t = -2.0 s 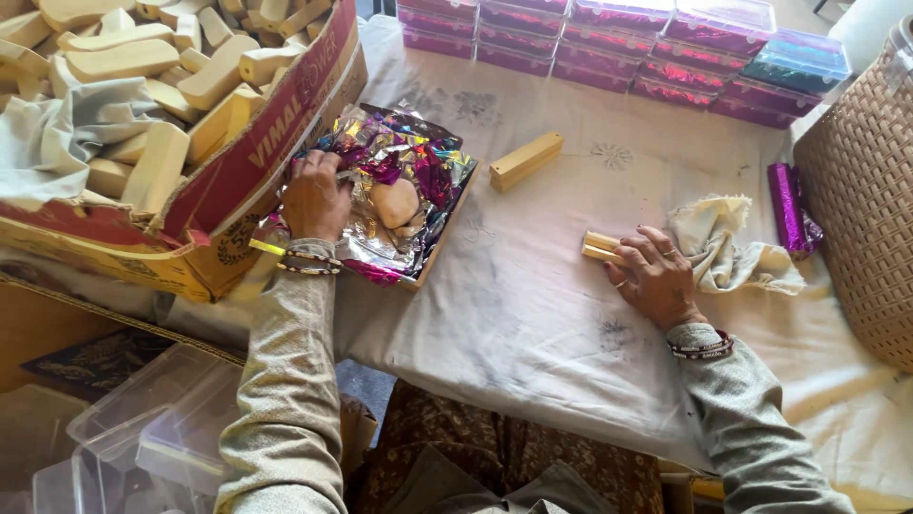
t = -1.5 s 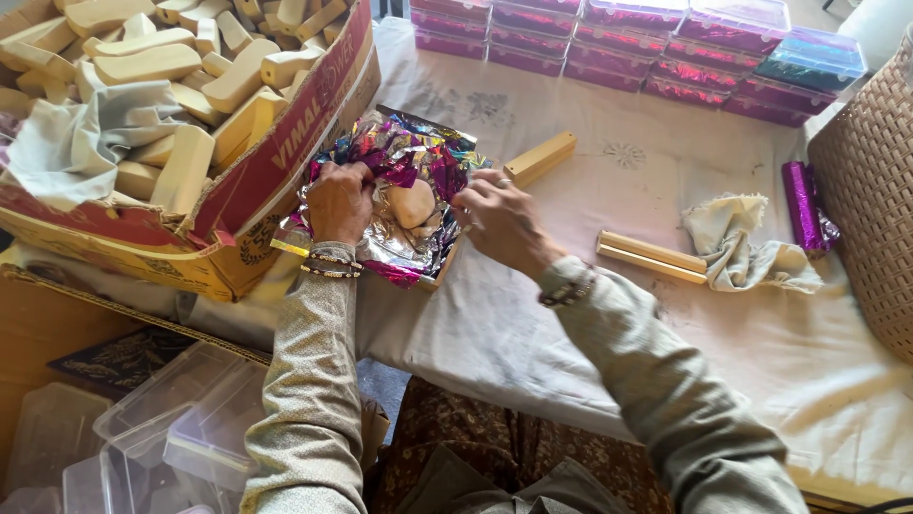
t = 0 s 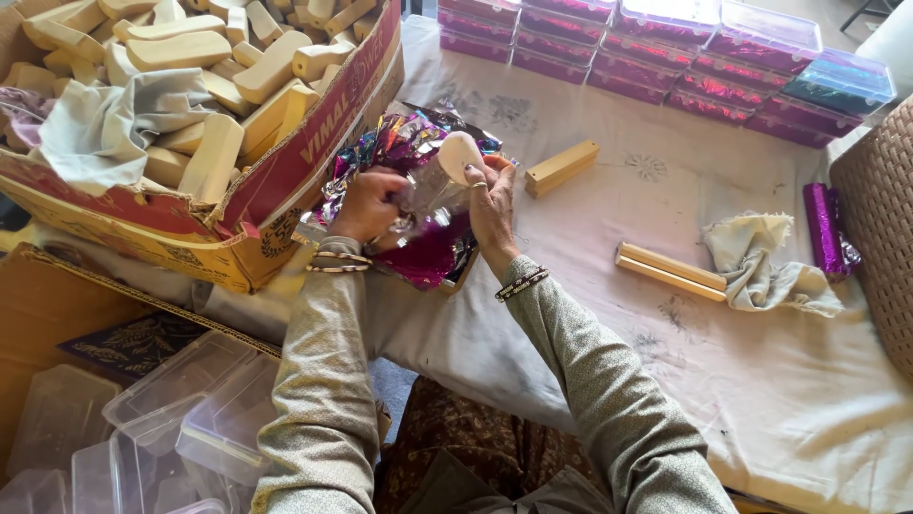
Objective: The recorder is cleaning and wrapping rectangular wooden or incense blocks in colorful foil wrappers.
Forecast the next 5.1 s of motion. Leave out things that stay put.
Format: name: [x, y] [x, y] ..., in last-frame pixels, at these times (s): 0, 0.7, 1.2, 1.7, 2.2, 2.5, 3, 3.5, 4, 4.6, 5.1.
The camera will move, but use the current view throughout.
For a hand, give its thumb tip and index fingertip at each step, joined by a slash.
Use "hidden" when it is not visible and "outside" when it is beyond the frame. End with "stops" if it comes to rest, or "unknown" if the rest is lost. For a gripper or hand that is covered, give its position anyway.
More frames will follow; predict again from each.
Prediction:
smooth pale pink stone: [459, 156] [439, 195] [438, 208] stops
purple and silver foil sheet: [428, 203] [344, 151] [335, 148] [362, 151] [441, 112] [698, 152] [720, 236] [685, 200] [711, 210] [715, 217] [688, 210]
pair of rectangular wooden blocks: [671, 271] [671, 271] [671, 271] [671, 271] [671, 271] [673, 276] [687, 268] [700, 261] [708, 253] [718, 258] [718, 257]
crumpled off-white cleaning rag: [765, 267] [765, 267] [765, 267] [830, 287] [860, 270] [853, 266] stops
left hand: [397, 200]/[411, 189] [333, 172]/[335, 149] [353, 173]/[347, 147] [351, 167]/[347, 153] [383, 150]/[393, 135] [599, 178]/[610, 153] [634, 229]/[630, 196] [596, 204]/[596, 189] [626, 238]/[638, 215] [631, 261]/[655, 258] [645, 261]/[627, 239]
right hand: [472, 167]/[488, 157] [439, 217]/[453, 186] [477, 241]/[485, 212] [732, 247]/[733, 241] [713, 246]/[744, 224] [670, 297]/[688, 252] [706, 287]/[715, 249] [713, 277]/[727, 248] [718, 272]/[743, 251] [721, 280]/[751, 256] [721, 278]/[752, 264]

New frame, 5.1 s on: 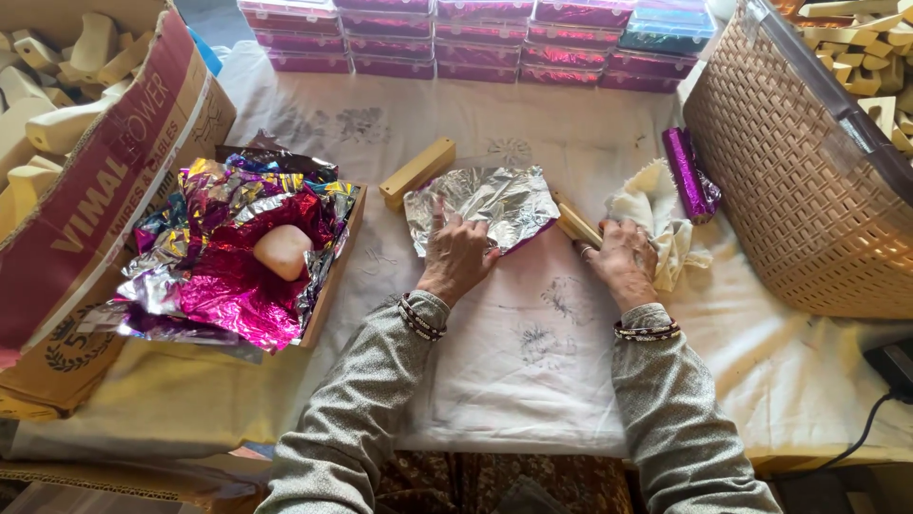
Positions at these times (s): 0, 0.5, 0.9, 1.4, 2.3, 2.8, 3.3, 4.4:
purple and silver foil sheet: [482, 207] [487, 209] [487, 209] [513, 217] [513, 217] [513, 217] [513, 217] [519, 228]
pair of rectangular wooden blocks: [578, 224] [579, 223] [601, 199] [525, 222] [530, 225] [510, 240] [501, 248] [614, 202]
left hand: [499, 251]/[479, 233] [494, 230]/[489, 232] [503, 257]/[501, 238] [519, 246]/[502, 204] [479, 218]/[484, 194] [482, 211]/[473, 209] [479, 220]/[477, 208] [498, 268]/[519, 269]
right hand: [577, 247]/[601, 226] [579, 248]/[601, 221] [589, 219]/[623, 196] [530, 239]/[546, 206] [563, 216]/[554, 210] [517, 245]/[528, 227] [503, 265]/[514, 241] [569, 212]/[587, 204]

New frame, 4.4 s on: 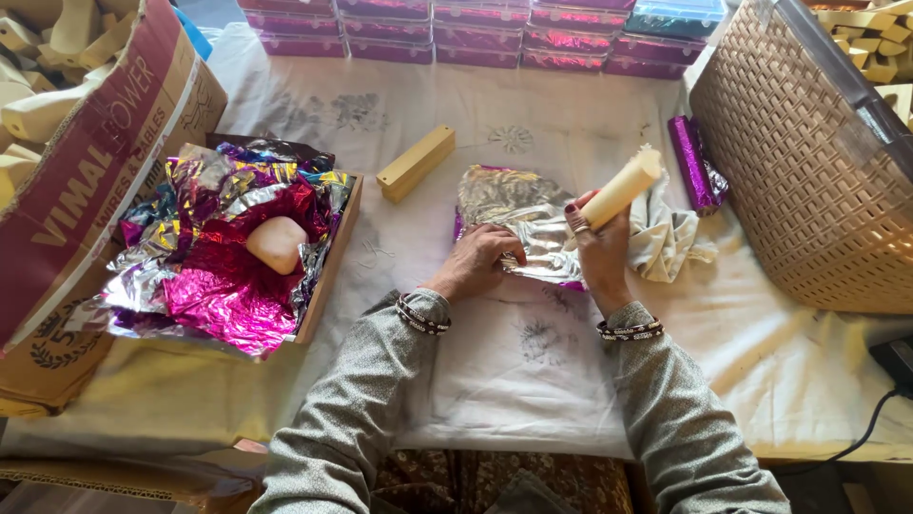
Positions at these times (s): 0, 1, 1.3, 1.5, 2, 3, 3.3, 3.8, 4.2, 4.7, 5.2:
purple and silver foil sheet: [521, 221] [511, 214] [504, 205] [507, 207] [507, 210] [510, 206] [510, 206] [511, 208] [538, 211] stops
pair of rectangular wooden blocks: [616, 194] [550, 218] [541, 224] [548, 213] [598, 202] [510, 233] [515, 241] [542, 215] [515, 235] stops
left hand: [498, 262]/[519, 263] [478, 230]/[487, 213] [494, 227]/[496, 220] [517, 262]/[511, 223] [515, 262]/[512, 216] [461, 196]/[481, 186] [498, 212]/[498, 196] [493, 254]/[493, 218] [498, 221]/[477, 174] [490, 292]/[512, 230] [500, 239]/[505, 228]
right hand: [571, 205]/[589, 196] [553, 239]/[572, 213] [547, 244]/[565, 217] [563, 233]/[575, 211] [562, 216]/[574, 209] [519, 251]/[528, 221] [530, 266]/[518, 225] [551, 230]/[564, 205] [522, 252]/[527, 221] [527, 252]/[530, 223] [533, 238]/[533, 224]

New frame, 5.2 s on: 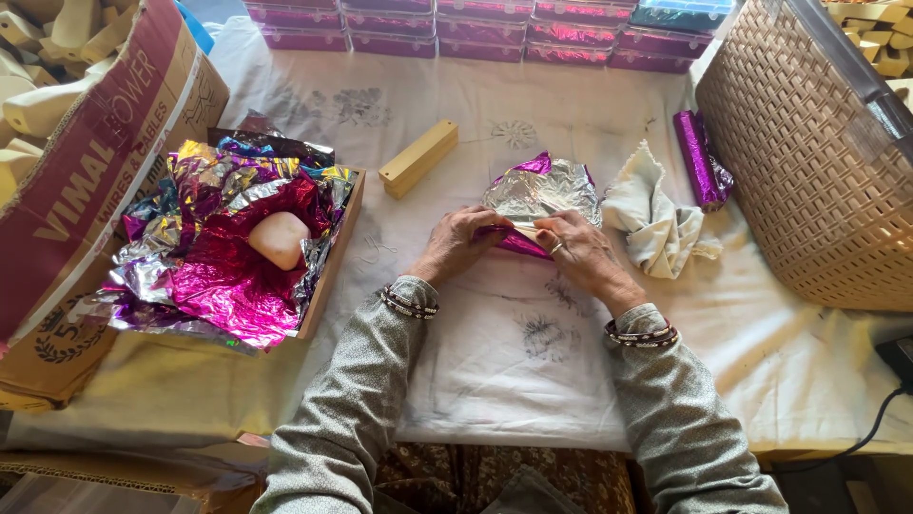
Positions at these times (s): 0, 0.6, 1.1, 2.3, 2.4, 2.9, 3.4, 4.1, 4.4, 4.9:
purple and silver foil sheet: [539, 204] [533, 211] [534, 214] [541, 215] [543, 217] [534, 216] [533, 221] [529, 216] [532, 224] [529, 227]
left hand: [504, 236]/[509, 225] [499, 228]/[491, 228] [526, 258]/[528, 235] [516, 259]/[525, 232] [516, 257]/[527, 231] [503, 254]/[509, 230] [501, 239]/[497, 226] [502, 240]/[509, 216] [499, 240]/[504, 225] [503, 240]/[507, 208]
right hand: [538, 235]/[538, 221] [561, 232]/[561, 229] [563, 234]/[563, 228] [587, 230]/[587, 220] [601, 233]/[599, 219] [559, 256]/[548, 235] [560, 238]/[550, 228] [545, 246]/[548, 219] [546, 247]/[549, 226] [547, 234]/[555, 227]

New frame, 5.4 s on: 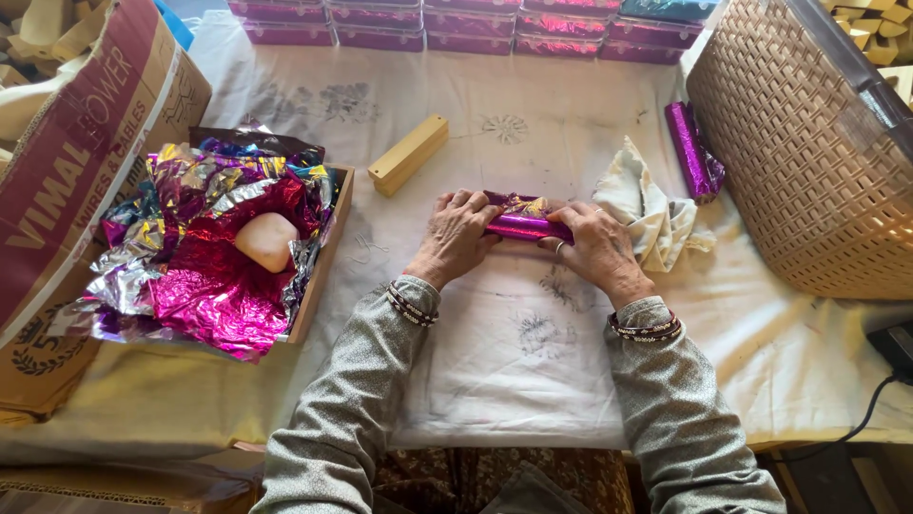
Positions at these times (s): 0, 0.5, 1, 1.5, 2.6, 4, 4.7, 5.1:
purple and silver foil sheet: [525, 223] [524, 230] [524, 227] [525, 228] [528, 225] [501, 203] [578, 149] [694, 147]
left hand: [498, 241]/[498, 209] [500, 221]/[495, 212] [494, 241]/[497, 212] [503, 245]/[495, 210] [496, 234]/[496, 201] [512, 219]/[505, 185] [442, 176]/[443, 168] [493, 218]/[496, 195]
right hand: [542, 244]/[550, 218] [548, 227]/[554, 223] [546, 248]/[551, 219] [552, 235]/[559, 218] [557, 241]/[558, 219] [557, 210]/[533, 215] [625, 170]/[610, 171] [723, 176]/[698, 187]

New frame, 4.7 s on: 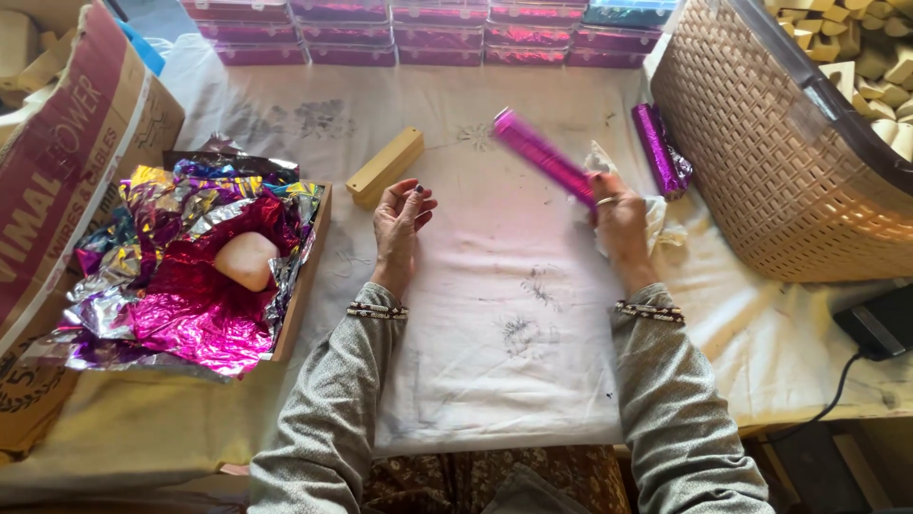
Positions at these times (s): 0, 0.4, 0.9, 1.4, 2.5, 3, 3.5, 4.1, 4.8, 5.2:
purple and silver foil sheet: [548, 158] [658, 150] [669, 150] [669, 144] stops
pair of rectangular wooden blocks: [385, 166] [385, 166] [385, 166] [385, 166] [382, 166] [420, 174] [492, 228] [486, 233] [492, 224] [488, 215]
crumpled off-white cleaning rag: [645, 211] [645, 211] [645, 211] [645, 211] [596, 219] [590, 212] [607, 217] stops
left hand: [418, 191]/[418, 183] [470, 230]/[472, 207] [477, 237]/[480, 215] [476, 240]/[477, 219] [397, 200]/[378, 169] [382, 204]/[389, 174] [456, 241]/[467, 207] [463, 248]/[472, 211] [465, 244]/[467, 202] [444, 203]/[449, 188]
right hand: [595, 176]/[581, 177] [689, 176]/[666, 188] [704, 158]/[680, 182] [692, 164]/[681, 167] [563, 221]/[585, 197] [564, 216]/[596, 188] [521, 240]/[513, 206] [515, 231]/[514, 211] [526, 221]/[526, 205] [529, 212]/[530, 191]

